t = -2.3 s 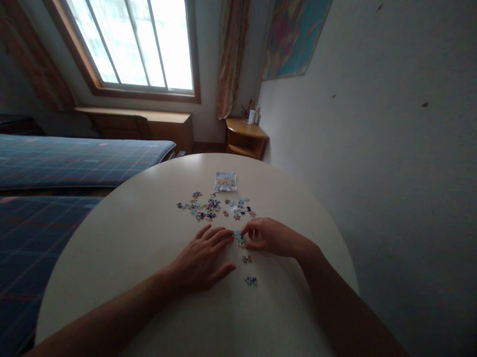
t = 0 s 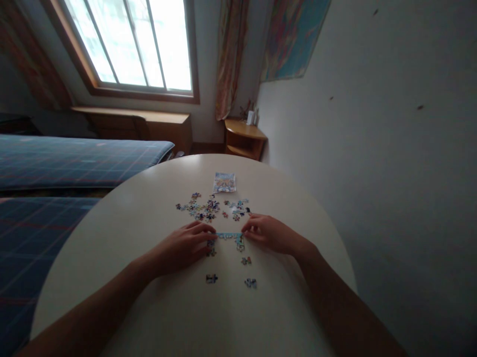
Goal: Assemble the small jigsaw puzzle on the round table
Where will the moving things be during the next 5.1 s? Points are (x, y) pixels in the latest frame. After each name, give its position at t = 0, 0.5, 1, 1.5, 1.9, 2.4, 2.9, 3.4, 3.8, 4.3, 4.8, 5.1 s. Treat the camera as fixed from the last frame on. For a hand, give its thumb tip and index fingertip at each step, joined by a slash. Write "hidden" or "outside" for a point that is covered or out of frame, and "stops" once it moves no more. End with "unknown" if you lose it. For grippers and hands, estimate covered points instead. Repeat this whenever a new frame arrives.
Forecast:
dark blue and orange puzzle piece: (210, 216) (210, 216) (210, 216) (210, 216) (210, 216) (210, 216) (210, 216) (210, 216) (209, 215) (209, 215) (231, 269) (228, 280)
left hand: (209, 247)/(220, 241) (210, 247)/(220, 241) (210, 247)/(219, 241) (210, 247)/(220, 240) (209, 249)/(220, 236) (211, 259)/(221, 237) (205, 244)/(213, 227) (193, 223)/(196, 218) (199, 224)/(203, 219) (195, 222)/(200, 216) (213, 278)/(227, 237) (212, 277)/(226, 236)
right hand: (247, 234)/(243, 236) (245, 236)/(242, 237) (242, 237)/(239, 237) (240, 233)/(235, 231) (240, 237)/(233, 231) (245, 265)/(241, 236) (246, 262)/(240, 235) (234, 230)/(229, 219) (211, 220)/(209, 215) (211, 218)/(208, 216) (236, 271)/(227, 265) (230, 286)/(223, 280)

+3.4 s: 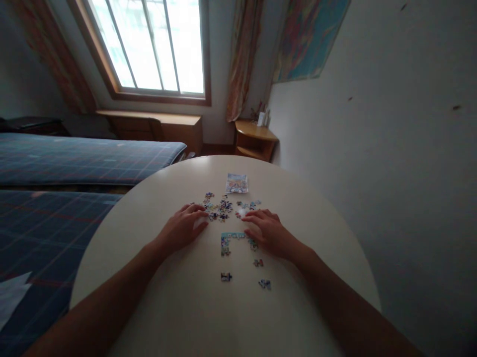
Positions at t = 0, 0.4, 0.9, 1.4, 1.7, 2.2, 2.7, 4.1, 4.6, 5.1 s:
dark blue and orange puzzle piece: (224, 216) (224, 216) (224, 215) (247, 268) (243, 280) (240, 284) (240, 286) stops
blue and white puzzle edge piece: hidden hidden hidden hidden hidden hidden hidden (192, 204) (191, 206) (226, 224)
dark multicolored puzzle corner piece: (227, 277) (227, 277) (227, 277) (228, 278) (229, 277) (230, 286) (230, 287) (226, 288) stops
left hand: (207, 223)/(209, 218) (213, 224)/(216, 219) (209, 221)/(213, 216) (227, 277)/(241, 237) (226, 276)/(240, 237) (229, 286)/(245, 241) (229, 286)/(243, 241) (193, 209)/(195, 201) (195, 209)/(194, 200) (226, 223)/(221, 214)
right hand: (247, 231)/(242, 221) (224, 220)/(222, 215) (225, 218)/(222, 216) (250, 271)/(241, 266) (244, 286)/(236, 280) (240, 290)/(240, 283) (240, 294)/(241, 285) (247, 215)/(245, 214) (249, 218)/(245, 216) (229, 232)/(226, 219)

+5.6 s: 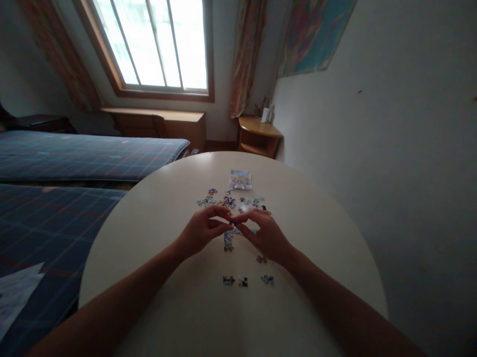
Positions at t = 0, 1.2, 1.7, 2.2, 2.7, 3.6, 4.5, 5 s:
blue and white puzzle edge piece: (233, 222) (238, 247) (257, 245) (277, 263) (275, 285) hidden (265, 272) (265, 272)
blue and purple puzzle corner piece: (268, 280) (268, 280) (268, 280) hidden hidden (266, 291) stops
left hand: (230, 227)/(228, 214) (229, 257)/(235, 235) (240, 265)/(246, 256) (250, 309)/(270, 279) (250, 318)/(272, 282) (248, 318)/(273, 288) (207, 209)/(207, 203) (210, 213)/(212, 209)
right hand: (237, 225)/(233, 221) (241, 251)/(234, 246) (266, 247)/(251, 244) (281, 263)/(267, 261) (286, 297)/(267, 282) (270, 297)/(269, 294) (261, 205)/(258, 202) (254, 214)/(250, 209)

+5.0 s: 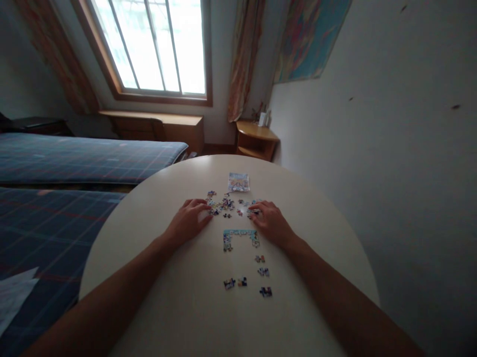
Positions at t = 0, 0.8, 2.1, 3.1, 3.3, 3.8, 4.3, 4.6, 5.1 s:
left hand: (209, 216)/(211, 211) (207, 218)/(210, 216) (228, 221)/(227, 220) (228, 218)/(229, 218) (228, 219)/(227, 219) (211, 221)/(213, 216) (214, 221)/(215, 223) (215, 222)/(215, 222) (224, 220)/(225, 217)
right hand: (252, 215)/(248, 211) (250, 216)/(246, 212) (233, 223)/(229, 219) (232, 229)/(233, 219) (230, 230)/(231, 219) (234, 228)/(234, 217) (235, 228)/(232, 219) (235, 229)/(232, 219) (231, 233)/(236, 225)

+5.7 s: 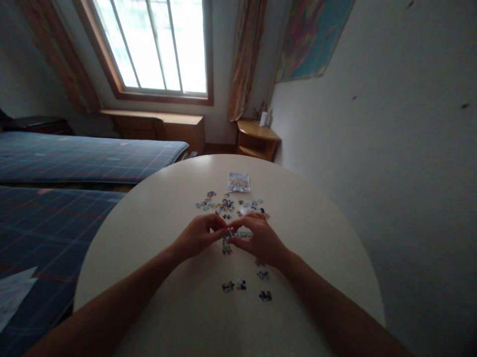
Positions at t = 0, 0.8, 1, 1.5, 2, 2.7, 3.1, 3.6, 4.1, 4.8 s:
pale blue patterned puzzle piece: (230, 231) (229, 258) (229, 261) stops
left hand: (229, 230)/(227, 232) (220, 284)/(234, 223) (223, 290)/(237, 224) (222, 287)/(234, 224) (199, 211)/(200, 205) (203, 212)/(204, 212) (200, 209)/(201, 207) (200, 210)/(205, 198) (205, 213)/(212, 205) (210, 193)/(212, 191)
right hand: (229, 240)/(229, 228) (230, 269)/(229, 254) (230, 272)/(227, 255) (232, 282)/(226, 254) (231, 276)/(224, 262) (232, 267)/(226, 252) (233, 264)/(227, 251) (233, 262)/(228, 250) (234, 262)/(229, 250) (237, 258)/(230, 248)

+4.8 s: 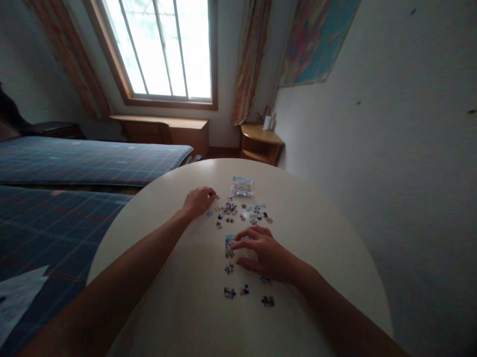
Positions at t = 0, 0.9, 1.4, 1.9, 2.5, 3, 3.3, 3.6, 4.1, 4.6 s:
left hand: (213, 196)/(215, 195) (215, 208)/(220, 207) (222, 218)/(221, 217) (214, 215)/(218, 209) (211, 215)/(214, 213) (217, 216)/(220, 213) (224, 217)/(229, 209) (222, 218)/(228, 210) (223, 218)/(229, 211) (227, 225)/(232, 222)
right hand: (239, 263)/(232, 252) (240, 262)/(234, 252) (240, 261)/(233, 251) (237, 230)/(233, 225) (221, 215)/(220, 212) (238, 213)/(234, 209) (242, 213)/(239, 210) (235, 216)/(232, 213) (239, 217)/(238, 213) (239, 220)/(236, 214)

